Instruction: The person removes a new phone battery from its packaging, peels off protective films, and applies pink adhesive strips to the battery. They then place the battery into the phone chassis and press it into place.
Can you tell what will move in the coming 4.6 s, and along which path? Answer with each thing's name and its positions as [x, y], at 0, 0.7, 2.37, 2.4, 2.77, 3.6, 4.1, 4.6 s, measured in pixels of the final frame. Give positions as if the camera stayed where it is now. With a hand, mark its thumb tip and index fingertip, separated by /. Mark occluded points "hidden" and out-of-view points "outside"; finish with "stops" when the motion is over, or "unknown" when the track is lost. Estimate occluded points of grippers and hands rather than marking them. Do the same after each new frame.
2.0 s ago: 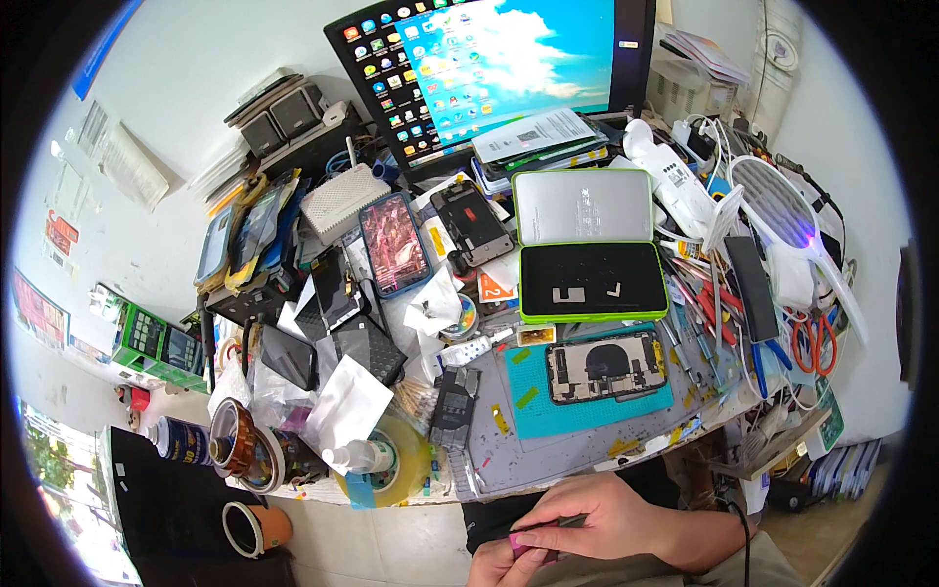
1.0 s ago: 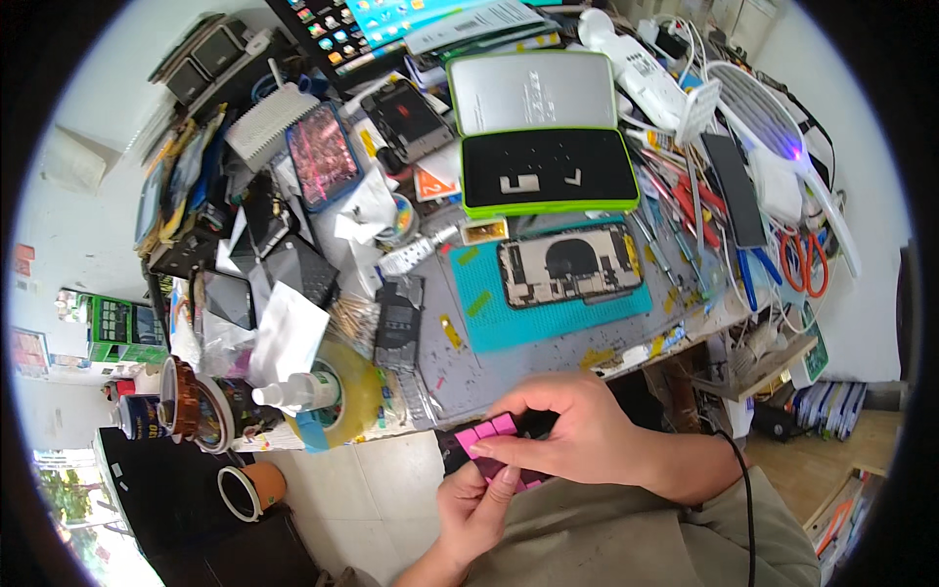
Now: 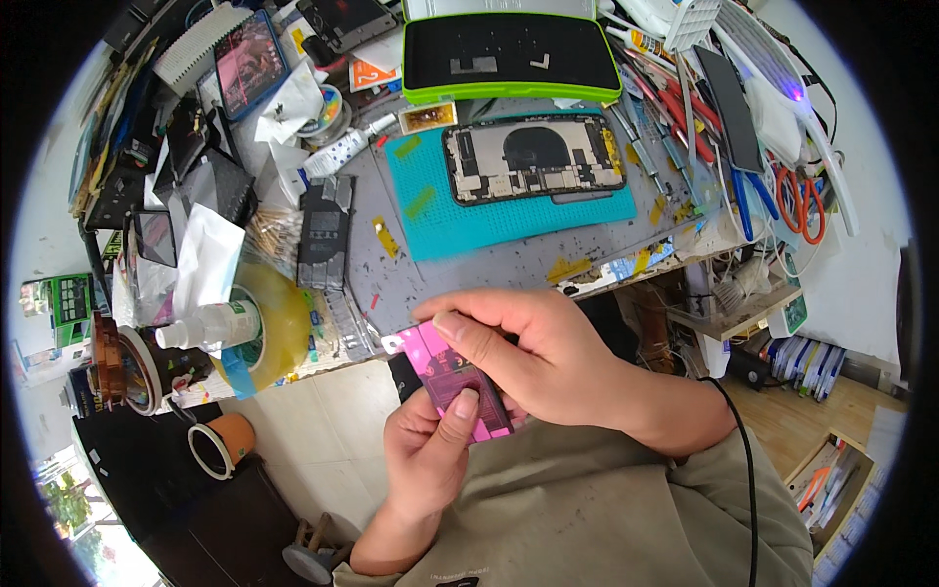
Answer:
black replacement phone battery: [456, 382] [465, 379] [448, 385] [448, 384] [434, 377] [432, 380] [481, 386] [492, 386]
translucent pink protective film: [453, 383] [461, 381] [445, 386] [444, 385] [432, 380] [429, 382] [478, 387] [489, 384]
left hand: [454, 393]/[489, 375] [434, 389]/[482, 353] [421, 384]/[478, 359] [421, 382]/[480, 358] [388, 375]/[464, 357] [437, 394]/[457, 339] [492, 412]/[506, 375] [504, 425]/[516, 385]
right hand: [444, 337]/[425, 316] [477, 427]/[441, 278] [489, 441]/[443, 295] [490, 443]/[444, 294] [519, 453]/[467, 280] [525, 400]/[507, 378] [552, 433]/[549, 421] [545, 426]/[537, 419]

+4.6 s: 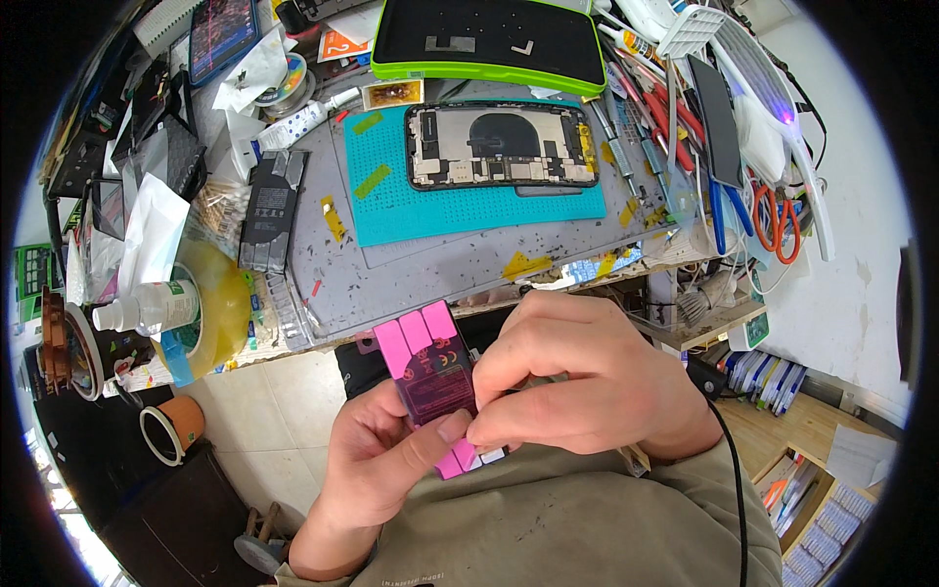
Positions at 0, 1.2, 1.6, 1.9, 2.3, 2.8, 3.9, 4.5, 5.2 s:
black replacement phone battery: [437, 387] [446, 407] [443, 411] [445, 399] [451, 403] [446, 410] [419, 400] [434, 362] [405, 363]
translucent pink protective film: [434, 386] [423, 391] [425, 382] [418, 341] [441, 295] [440, 267] [144, 206] [152, 213] [152, 213]
left hand: [449, 431]/[464, 387] [404, 415]/[468, 394] [406, 461]/[486, 384] [444, 414]/[483, 378] [448, 418]/[492, 383] [446, 418]/[486, 395] [431, 420]/[453, 387] [405, 344]/[413, 277] [413, 378]/[431, 341]
right hand: [494, 435]/[484, 428] [439, 412]/[442, 397] [465, 364]/[476, 347] [482, 316]/[495, 297] [513, 265]/[516, 246] [517, 195]/[503, 186] [217, 194]/[192, 176] [655, 267]/[649, 213] [541, 198]/[481, 113]

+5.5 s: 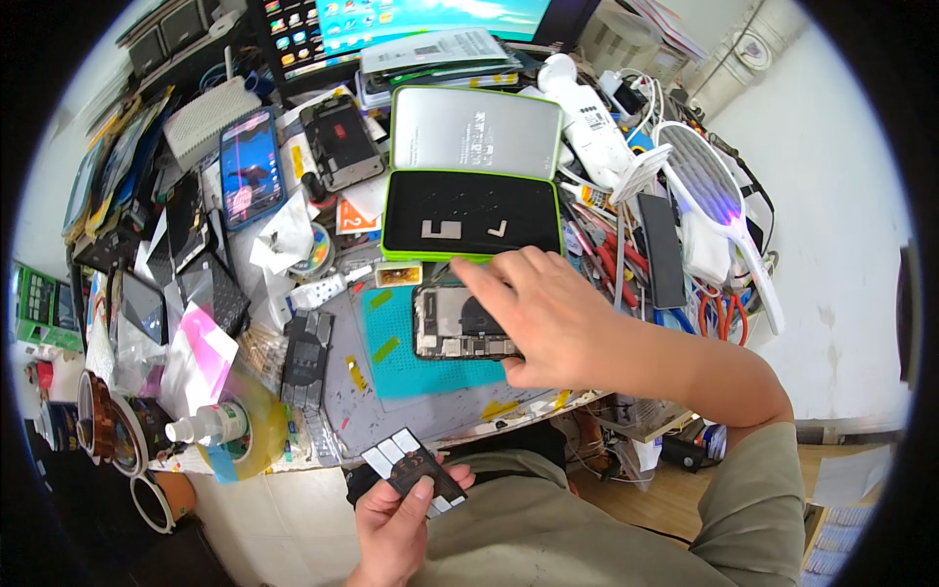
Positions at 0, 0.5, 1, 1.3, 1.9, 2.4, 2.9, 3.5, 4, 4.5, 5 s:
black replacement phone battery: [414, 473] [400, 470] [416, 478] [422, 479] [413, 473] [397, 482] [410, 507] [474, 505] [446, 485] [339, 442] [438, 492]
open phone chassis: [481, 321] [471, 356] [474, 357] [474, 357] [474, 357] [474, 357] [474, 357] [474, 357] [474, 357] [500, 383] [500, 463]
left hand: [422, 482]/[437, 458] [411, 480]/[424, 456] [419, 496]/[439, 468] [428, 496]/[443, 463] [426, 481]/[431, 454] [403, 485]/[417, 471] [419, 502]/[411, 479] [460, 501]/[486, 507] [460, 501]/[465, 477] [349, 458]/[366, 415] [431, 523]/[450, 496]
right hand: [513, 353]/[470, 265] [494, 403]/[486, 304] [472, 456]/[445, 438] [461, 474]/[437, 459] [459, 478]/[428, 462] [430, 434]/[394, 422] [455, 364]/[429, 349] [486, 494]/[445, 459] [500, 457]/[488, 384] [533, 433]/[518, 322] [554, 463]/[501, 354]

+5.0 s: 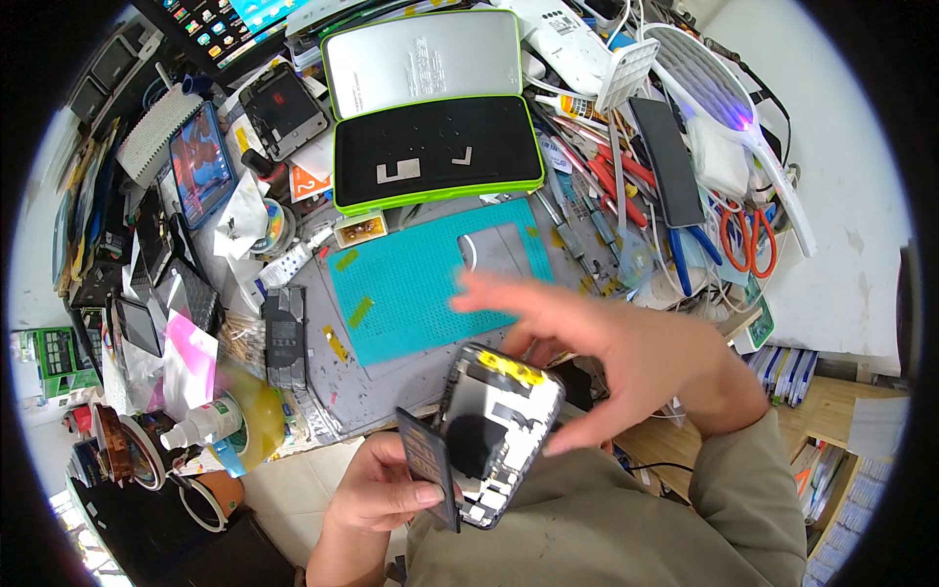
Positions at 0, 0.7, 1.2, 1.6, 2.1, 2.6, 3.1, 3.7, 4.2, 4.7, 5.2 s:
black replacement phone battery: [430, 467] [373, 433] [398, 426] [424, 417] [440, 409] [443, 410] [445, 413] [445, 412] [447, 415] stops
open phone chassis: [490, 431] [484, 359] [480, 373] [465, 372] [453, 374] [454, 374] [454, 375] [456, 375] [455, 378] [451, 381] [450, 387]
left hand: [426, 501]/[443, 470] [388, 443]/[383, 397] [418, 445]/[400, 409] [454, 447]/[410, 404] [471, 446]/[416, 394] [472, 451]/[414, 394] [476, 453]/[412, 394] [478, 457]/[410, 394] [472, 457]/[421, 398] [476, 466]/[429, 405] [472, 472]/[428, 411]
right hand: [551, 430]/[472, 305] [523, 346]/[495, 332] [511, 414]/[491, 305] [509, 427]/[478, 338] [509, 432]/[473, 357] [508, 433]/[472, 360] [509, 434]/[472, 364] [511, 434]/[478, 349] [510, 439]/[482, 339] [509, 440]/[476, 342] [508, 443]/[474, 348]

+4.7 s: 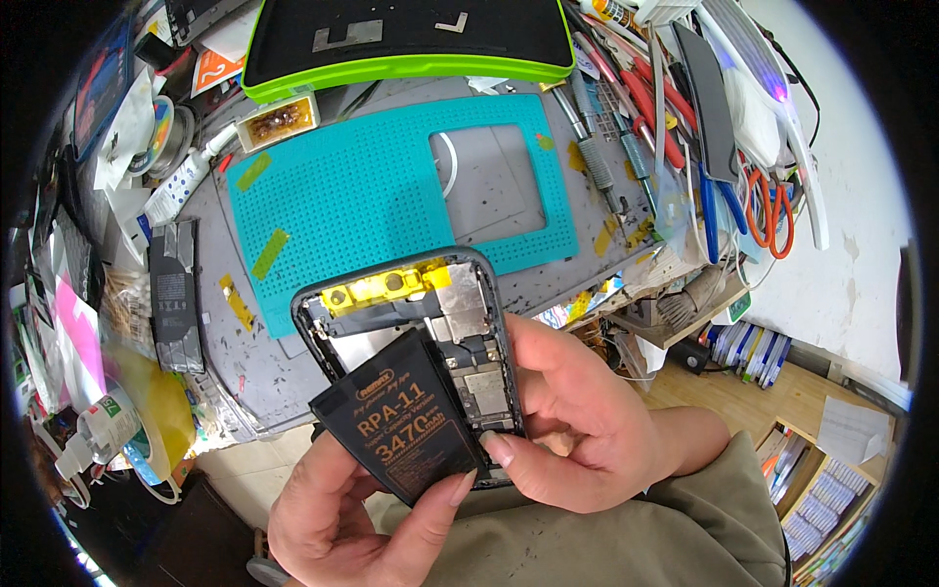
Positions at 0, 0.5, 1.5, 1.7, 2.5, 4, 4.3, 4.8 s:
black replacement phone battery: [401, 421] [401, 424] [399, 426] [400, 427] [413, 423] [381, 293] [379, 294] [376, 319]
open phone chassis: [411, 367] [408, 376] [407, 380] [410, 379] [413, 382] [379, 269] [381, 271] [381, 293]
left hand: [449, 487]/[377, 406] [444, 492]/[376, 414] [419, 489]/[368, 419] [411, 482]/[367, 415] [413, 486]/[370, 412] [369, 450]/[368, 367] [374, 352]/[239, 171] [361, 376]/[274, 279]
right hand: [498, 453]/[452, 305] [496, 457]/[448, 314] [492, 457]/[446, 324] [495, 449]/[445, 335] [494, 444]/[471, 294] [471, 347]/[459, 310] [463, 335]/[465, 312] [463, 342]/[467, 317]

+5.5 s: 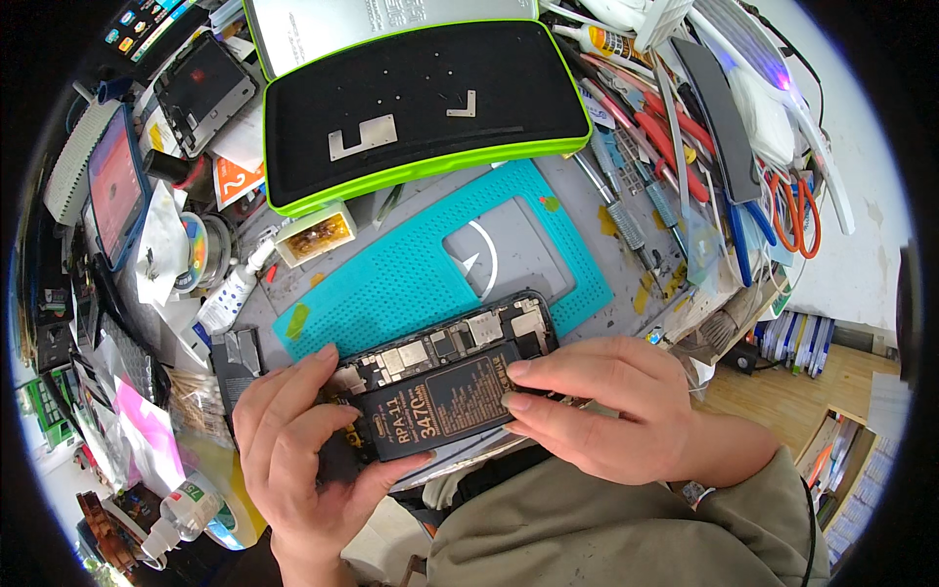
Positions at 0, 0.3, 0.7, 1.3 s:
left hand: [424, 455]/[343, 418] [419, 452]/[345, 418] [414, 452]/[341, 419] [398, 459]/[340, 416]
right hand: [530, 419]/[526, 395] [528, 418]/[517, 315] [533, 415]/[518, 301] [525, 404]/[518, 309]

